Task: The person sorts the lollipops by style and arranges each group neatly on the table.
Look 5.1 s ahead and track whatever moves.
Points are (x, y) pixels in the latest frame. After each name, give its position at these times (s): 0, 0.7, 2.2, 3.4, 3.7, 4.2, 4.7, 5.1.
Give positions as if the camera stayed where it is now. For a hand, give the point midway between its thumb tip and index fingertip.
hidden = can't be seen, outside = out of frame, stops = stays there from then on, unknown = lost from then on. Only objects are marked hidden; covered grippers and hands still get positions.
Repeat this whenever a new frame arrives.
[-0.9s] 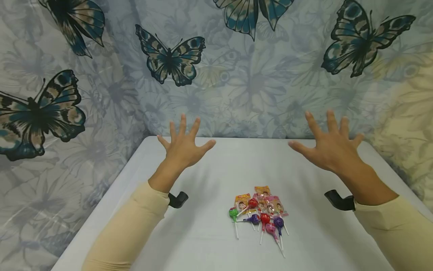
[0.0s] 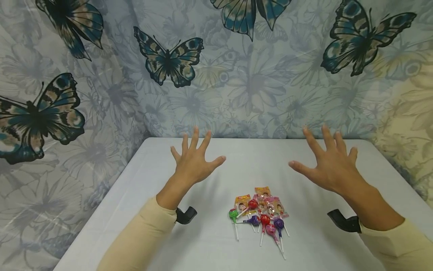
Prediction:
left hand: (223, 143) (230, 159) (244, 183) (250, 197) (250, 200) stops
right hand: (305, 146) (301, 165) (287, 193) (284, 207) stops

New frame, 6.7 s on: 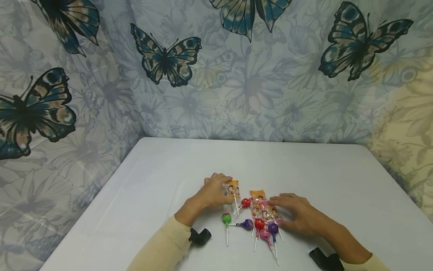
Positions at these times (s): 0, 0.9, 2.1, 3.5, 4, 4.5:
flat lollipop in orange wrapper: (232, 188) (224, 168) (224, 159) (225, 155) stops
left hand: (238, 189) (229, 167) (227, 159) stops

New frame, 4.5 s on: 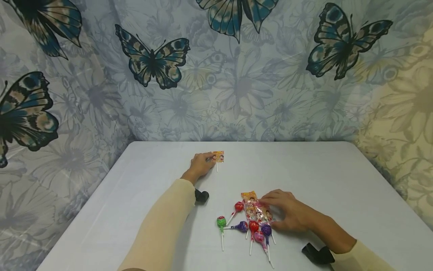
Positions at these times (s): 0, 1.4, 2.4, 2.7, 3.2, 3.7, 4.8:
flat lollipop in pink wrapper: (262, 212) (256, 178) (240, 164) (239, 162) (237, 159) stops
right hand: (270, 214) (263, 180) (246, 165) (245, 163) (243, 161) (244, 161) (247, 157)

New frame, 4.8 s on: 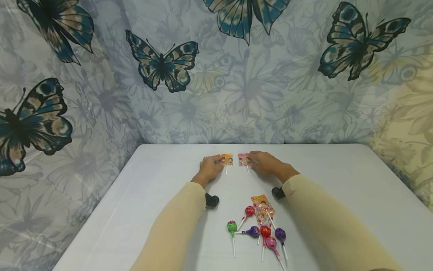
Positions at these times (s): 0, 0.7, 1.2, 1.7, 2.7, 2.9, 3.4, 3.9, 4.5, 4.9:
right hand: (256, 160) (264, 167) (268, 175) (271, 184) (269, 205) stops

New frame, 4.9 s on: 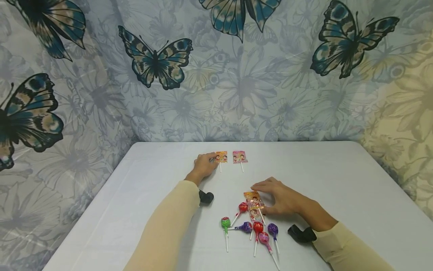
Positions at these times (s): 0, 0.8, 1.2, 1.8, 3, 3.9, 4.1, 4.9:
flat lollipop in orange wrapper: (254, 199) (258, 193) (260, 178) (259, 162) (257, 156) stops
right hand: (261, 202) (266, 197) (268, 181) (268, 165) (264, 156) (267, 157) (268, 158) (273, 168)

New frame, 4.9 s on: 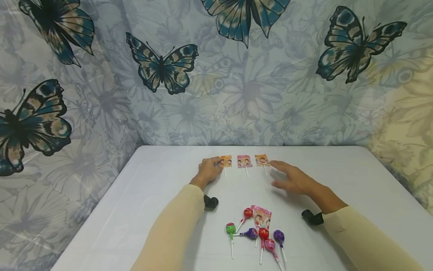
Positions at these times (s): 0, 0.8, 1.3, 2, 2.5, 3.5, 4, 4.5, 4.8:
right hand: (278, 173) (277, 198) (272, 208) (268, 216) (266, 218) stops

